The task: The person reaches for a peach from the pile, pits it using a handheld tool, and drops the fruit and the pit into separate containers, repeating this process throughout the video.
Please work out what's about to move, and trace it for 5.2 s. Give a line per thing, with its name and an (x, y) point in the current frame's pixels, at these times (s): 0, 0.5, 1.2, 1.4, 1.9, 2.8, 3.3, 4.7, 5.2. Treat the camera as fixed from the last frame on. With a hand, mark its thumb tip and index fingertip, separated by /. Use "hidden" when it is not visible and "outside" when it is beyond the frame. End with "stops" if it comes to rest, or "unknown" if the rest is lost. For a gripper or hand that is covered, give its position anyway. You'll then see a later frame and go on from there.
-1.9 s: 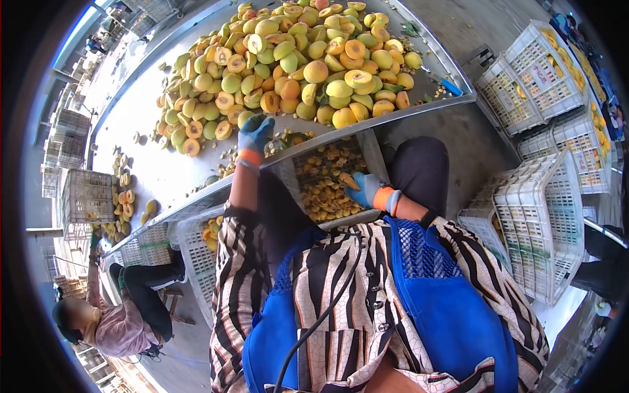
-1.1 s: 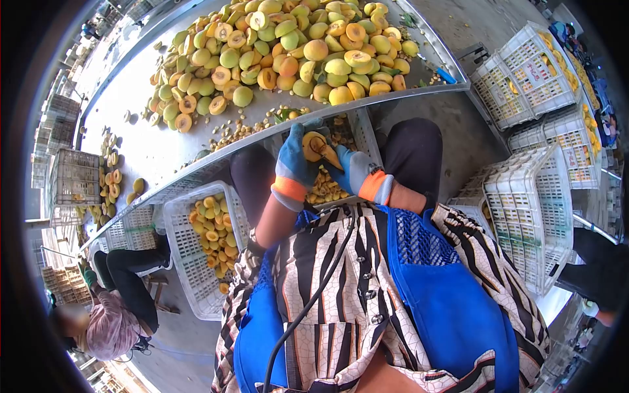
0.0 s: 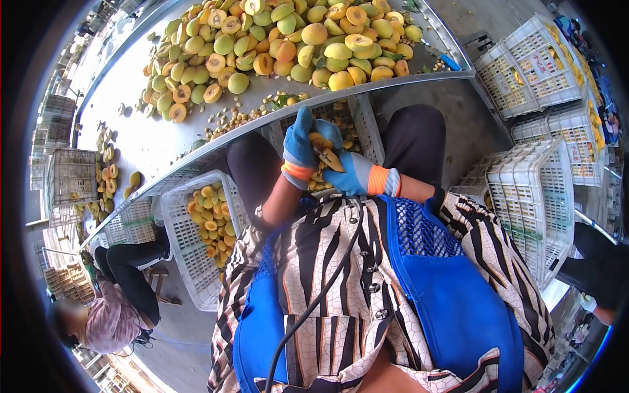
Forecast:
wooden-handled pitting tool: (330, 158) (341, 161) (336, 145) (337, 153) (338, 148) (326, 141) (328, 140) (329, 153) (333, 156)
yellow-green peach half: (238, 84) (238, 84) (238, 84) (238, 84) (253, 94) (301, 130) (311, 128) (316, 134) (324, 135)
left hand: (301, 109)/(329, 133) (316, 111)/(338, 142) (187, 147)/(194, 146) (207, 113)/(198, 108) (256, 88)/(242, 76) (299, 120)/(304, 108) (291, 114)/(314, 105) (300, 108)/(321, 121) (309, 108)/(332, 127)
right hand: (325, 171)/(328, 165) (344, 185)/(345, 188) (339, 155)/(345, 146) (340, 163)/(343, 155) (339, 159)/(344, 152) (323, 155)/(333, 146) (322, 156)/(327, 146) (323, 170)/(330, 172) (331, 178)/(339, 183)

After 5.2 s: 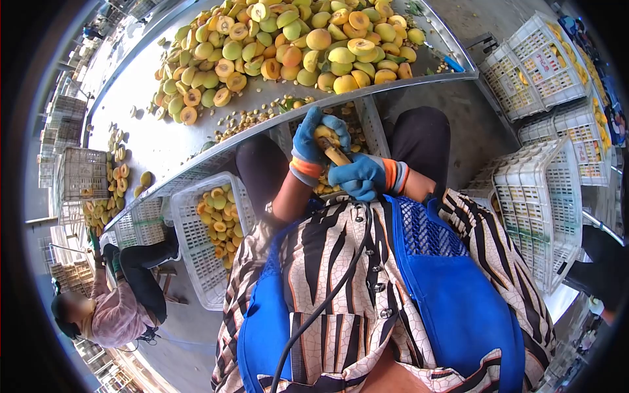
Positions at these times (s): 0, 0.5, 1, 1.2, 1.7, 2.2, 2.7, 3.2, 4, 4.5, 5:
wooden-handled pitting tool: (335, 155) (346, 164) (345, 135) (346, 137) (349, 132) (333, 132) (339, 143) (342, 156) (339, 157) (357, 159) (351, 133)
orange peach half: (270, 69) (270, 69) (270, 69) (270, 69) (266, 79) (306, 120) (323, 132) (333, 139) (336, 138) (348, 146) hidden
left hand: (312, 110)/(334, 127) (325, 113)/(344, 133) (192, 145)/(187, 141) (248, 88)/(241, 86) (258, 75)/(264, 78) (304, 122)/(299, 99) (334, 132)/(325, 111) (321, 115)/(337, 121) (323, 116)/(345, 124) (340, 123)/(357, 132) (197, 136)/(187, 127)
right hand: (333, 176)/(342, 182) (352, 172)/(370, 174) (338, 148)/(343, 154) (339, 146)/(345, 153) (342, 141)/(346, 150) (328, 143)/(340, 137) (336, 154)/(338, 141) (335, 168)/(333, 156) (336, 175)/(340, 181) (360, 179)/(365, 185) (343, 144)/(343, 154)

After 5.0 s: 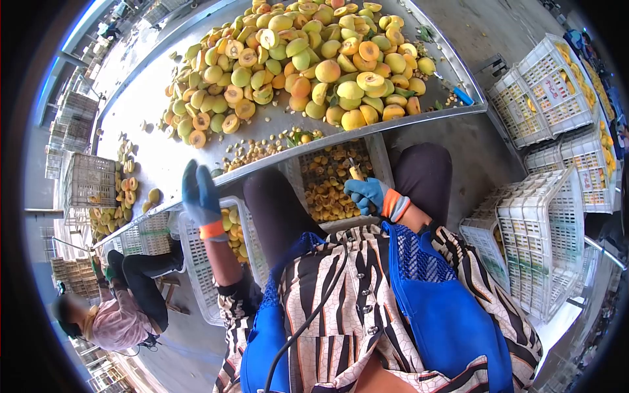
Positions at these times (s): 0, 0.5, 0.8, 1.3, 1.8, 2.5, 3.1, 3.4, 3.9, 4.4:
wooden-handled pitting tool: (356, 173) (362, 172) (362, 160) (334, 179) (337, 183) (340, 183) (344, 182) (340, 188) (341, 194) (333, 198)
orange peach half: (298, 102) (300, 85) (285, 121) (313, 161) (321, 168) (325, 166) (329, 169) (327, 168) (333, 174) (326, 178)
left hand: (205, 172)/(195, 161) (304, 95)/(300, 73) (273, 121)/(288, 114) (300, 159)/(312, 143) (304, 150)/(322, 148) (308, 150)/(324, 148) (314, 155)/(329, 152) (310, 148)/(327, 151) (314, 151)/(331, 160) (315, 153)/(326, 173)
right hand: (348, 184)/(348, 193) (354, 176)/(355, 186) (354, 170)/(356, 180) (327, 190)/(339, 181) (331, 195)/(339, 185) (336, 195)/(337, 182) (338, 192)/(341, 180) (333, 204)/(333, 202) (335, 210)/(342, 212) (331, 219)/(337, 223)

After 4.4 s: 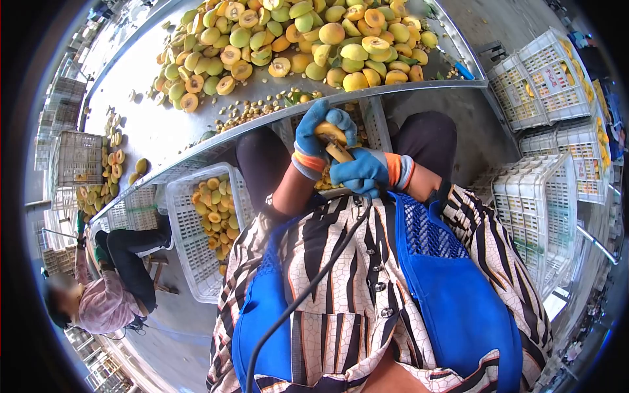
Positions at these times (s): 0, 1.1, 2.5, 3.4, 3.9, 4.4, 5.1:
wooden-handled pitting tool: (338, 152) (356, 129) (341, 136) (341, 146) (333, 147) (345, 143) (357, 146)
yellow peach half: (279, 67) hidden (324, 122) (330, 128) (324, 127) (336, 125) (206, 146)
left hand: (322, 103)/(333, 124) (285, 70)/(280, 52) (299, 95)/(314, 99) (316, 97)/(337, 111) (314, 95)/(332, 115) (330, 95)/(343, 109) (189, 128)/(194, 125)
right hand: (336, 174)/(341, 179) (348, 139)/(354, 144) (343, 149)/(351, 137) (335, 159)/(338, 153) (328, 168)/(339, 174) (346, 165)/(351, 168) (363, 156)/(367, 147)

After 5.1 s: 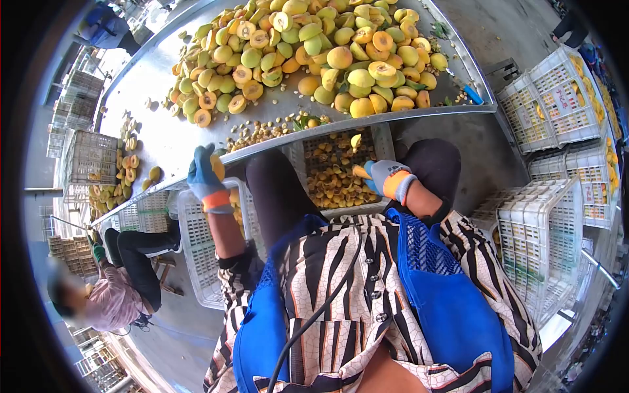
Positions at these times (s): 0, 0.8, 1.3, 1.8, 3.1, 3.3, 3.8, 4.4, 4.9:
wooden-handled pitting tool: (361, 172) (355, 160) (356, 158) (344, 152) (344, 174) (344, 175) (345, 179) (357, 155) (364, 153)
yellow-orange peach half: (309, 85) (303, 91) (303, 98) (316, 136) (336, 158) (336, 156) (340, 159) hidden hidden
yellow-green peach half: (324, 94) (324, 94) (324, 94) (324, 94) (324, 94) (324, 94) (324, 94) (324, 94) (317, 112)
left hand: (200, 150)/(205, 146) (305, 91)/(303, 79) (309, 101)/(303, 91) (308, 127)/(322, 116) (326, 129)/(346, 147) (322, 126)/(344, 149) (324, 127)/(342, 150) (236, 135)/(223, 127) (332, 106)/(318, 90)
right hand: (366, 182)/(370, 173) (354, 168)/(360, 164) (350, 166)/(357, 161) (338, 160)/(350, 156) (333, 193)/(335, 194) (334, 194)/(342, 198) (344, 198)/(348, 201) (348, 164)/(356, 175) (355, 163)/(357, 168)

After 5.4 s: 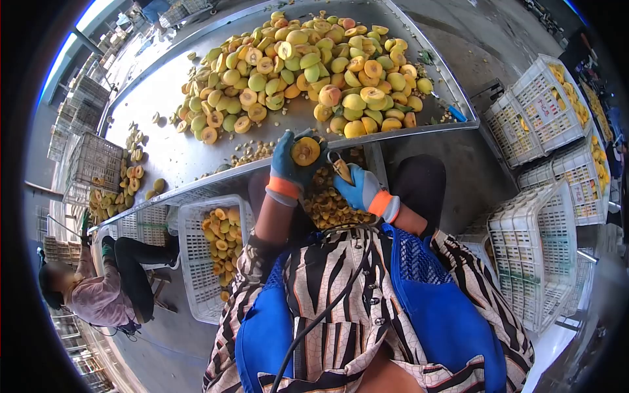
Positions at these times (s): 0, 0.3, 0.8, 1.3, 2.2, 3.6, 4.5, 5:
wooden-handled pitting tool: (341, 169) (334, 178) (341, 180) (346, 174) (343, 191) (345, 178) (348, 136) (319, 137)
yellow-green peach half: (306, 151) (316, 166) (326, 171) (334, 164) (334, 175) hidden hidden hidden
red-blushed peach half: (330, 95) (330, 95) (330, 95) (330, 95) (330, 95) (330, 95) (305, 143) (309, 147)
left hand: (289, 133)/(308, 129) (311, 155)/(323, 149) (336, 184)/(331, 151) (344, 173)/(334, 144) (322, 145)/(344, 164) (290, 114)/(279, 102) (302, 145)/(305, 135) (306, 145)/(316, 140)
right hand: (337, 180)/(345, 176) (331, 187)/(339, 178) (344, 191)/(350, 182) (345, 184)/(349, 171) (337, 198)/(338, 199) (344, 186)/(351, 182) (332, 149)/(337, 154) (302, 149)/(312, 139)

